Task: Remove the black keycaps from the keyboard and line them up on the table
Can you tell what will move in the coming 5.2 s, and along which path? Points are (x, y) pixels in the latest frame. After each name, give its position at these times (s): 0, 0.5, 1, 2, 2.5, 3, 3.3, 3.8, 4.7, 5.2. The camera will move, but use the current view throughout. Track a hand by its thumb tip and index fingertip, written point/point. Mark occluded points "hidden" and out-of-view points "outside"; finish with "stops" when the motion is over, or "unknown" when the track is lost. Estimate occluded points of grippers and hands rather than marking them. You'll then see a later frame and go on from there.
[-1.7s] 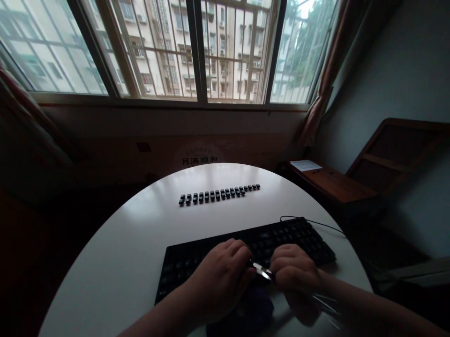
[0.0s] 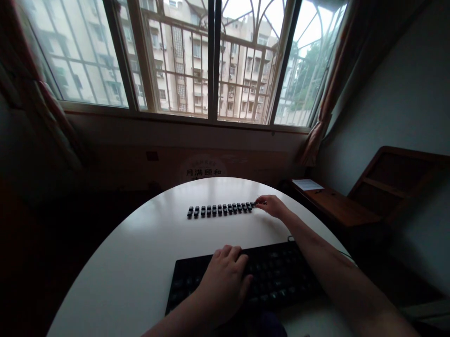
wire keycap puller: hidden hidden hidden (295, 227) (294, 240) (289, 238) (288, 247) (297, 241) (312, 275) hidden
wide black keycap: hidden hidden hidden hidden hidden hidden hidden (276, 249) (257, 257) (263, 265)
left hand: (250, 278)/(251, 266) (250, 278)/(252, 262) (250, 277)/(252, 261) (251, 277)/(254, 259) (269, 296)/(271, 267) (270, 297)/(271, 267) (269, 297)/(271, 267) (269, 299)/(272, 267) (258, 264)/(253, 262) (261, 273)/(257, 271)
right hand: (256, 207)/(255, 206) (257, 209)/(254, 206) (257, 208)/(253, 208) (288, 225)/(284, 223) (282, 236)/(284, 245) (281, 237)/(282, 245) (281, 244)/(280, 254) (290, 236)/(290, 247) (298, 267)/(296, 277) (274, 274)/(264, 266)

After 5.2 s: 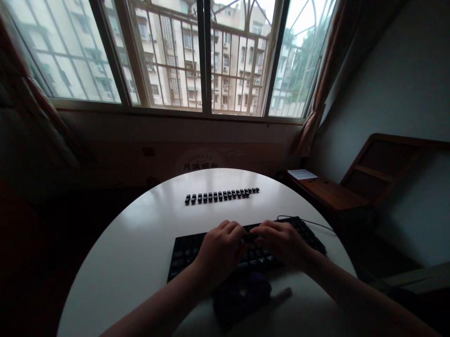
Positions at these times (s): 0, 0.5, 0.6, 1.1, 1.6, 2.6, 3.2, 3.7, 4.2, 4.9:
wire keycap puller: hidden hidden hidden hidden hidden hidden hidden hidden (291, 203) (287, 213)
wide black keycap: (249, 235) (250, 217) (254, 192) stops
left hand: (248, 242)/(245, 241) (245, 242)/(241, 230) (245, 242)/(241, 226) (244, 249)/(239, 241) (243, 246)/(239, 239) (244, 247)/(239, 240) (244, 246)/(239, 239) (244, 246)/(239, 239) (243, 246)/(240, 237) (246, 253)/(251, 237)
right hand: (259, 242)/(251, 237) (255, 216)/(252, 213) (257, 197)/(256, 195) (257, 197)/(256, 196) (257, 197)/(255, 195) (256, 196)/(254, 195) (255, 195)/(253, 194) (265, 170)/(260, 176) (285, 204)/(282, 203) (279, 211)/(279, 218)

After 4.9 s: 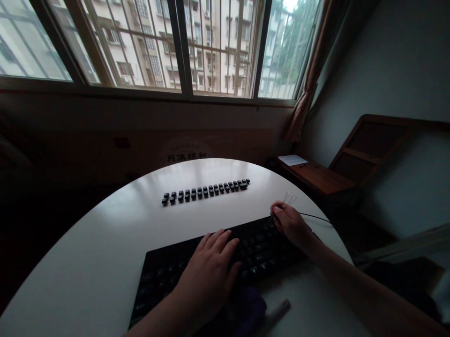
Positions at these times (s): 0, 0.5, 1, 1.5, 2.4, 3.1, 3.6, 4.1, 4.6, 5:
wire keycap puller: (281, 210) (278, 218) (288, 211) (281, 278) hidden hidden hidden hidden hidden hidden
black keycap: hidden hidden (270, 221) (245, 260) (251, 272) (272, 202) (251, 179) (251, 181) (250, 184) (249, 185)
left hand: (235, 263)/(241, 242) (236, 264)/(241, 242) (235, 264)/(240, 243) (242, 262)/(243, 251) (247, 268)/(246, 270) (234, 250)/(233, 229) (233, 259)/(230, 234) stops
right hand: (272, 208)/(273, 215) (270, 216)/(268, 224) (282, 205)/(281, 211) (273, 284)/(272, 289) (262, 274)/(255, 268) (272, 203)/(268, 196) (253, 181)/(252, 180) (253, 188)/(250, 184) stops

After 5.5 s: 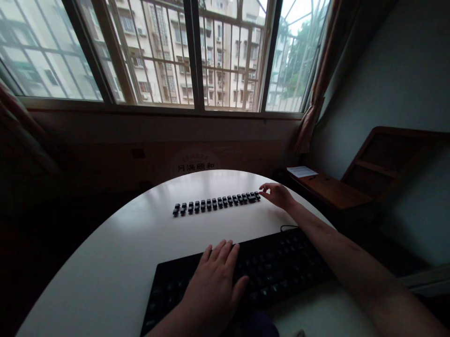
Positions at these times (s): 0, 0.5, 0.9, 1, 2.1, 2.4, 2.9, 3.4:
wire keycap puller: hidden (296, 211) (303, 222) (300, 225) (299, 230) (308, 224) (274, 280) (235, 251)
black keycap: hidden hidden hidden hidden hidden (289, 227) (232, 257) (205, 231)
left hand: (246, 278)/(239, 247) (244, 277)/(238, 246) (244, 276)/(238, 246) (244, 275)/(239, 246) (244, 276)/(239, 246) (243, 274)/(239, 245) (238, 263)/(239, 262) (210, 234)/(209, 249)
right hand: (261, 192)/(260, 191) (305, 183)/(286, 202) (293, 219)/(290, 225) (293, 221)/(292, 229) (290, 227)/(288, 235) (308, 220)/(303, 225) (257, 278)/(262, 285) (221, 256)/(224, 251)

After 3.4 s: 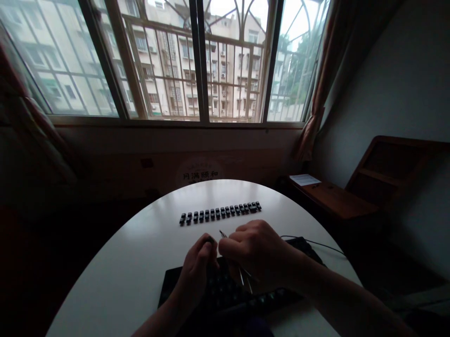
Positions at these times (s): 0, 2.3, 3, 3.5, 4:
wire keycap puller: (236, 258) hidden hidden (302, 197) (301, 234)
black keycap: (210, 241) (264, 207) stops
left hand: (215, 243)/(214, 256) (122, 262)/(131, 271) (124, 260)/(133, 269) (128, 257)/(136, 268) (132, 259)/(140, 268)
right hand: (224, 263)/(227, 258) (263, 206)/(263, 205) (262, 205)/(262, 204) (310, 184)/(293, 193) (297, 227)/(291, 234)

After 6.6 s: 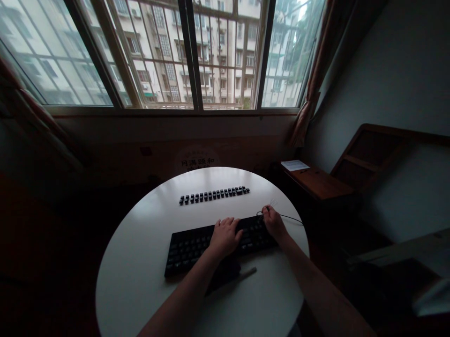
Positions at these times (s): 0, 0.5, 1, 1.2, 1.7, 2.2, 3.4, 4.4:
wire keycap puller: (268, 211) (266, 215) (268, 215) (273, 215) (254, 232) (248, 239) hidden hidden
black keycap: hidden hidden hidden (264, 221) (238, 220) (235, 224) (238, 214) (252, 191)
left hand: (243, 232)/(241, 222) (242, 232)/(241, 222) (243, 233)/(241, 222) (243, 233)/(241, 222) (237, 226)/(237, 218) (235, 227)/(238, 224) stops
right hand: (265, 209)/(262, 214) (262, 214)/(259, 217) (267, 212)/(265, 217) (271, 211)/(268, 216) (249, 229)/(247, 234) (244, 236)/(240, 236) (242, 216)/(238, 213) (251, 190)/(252, 191)

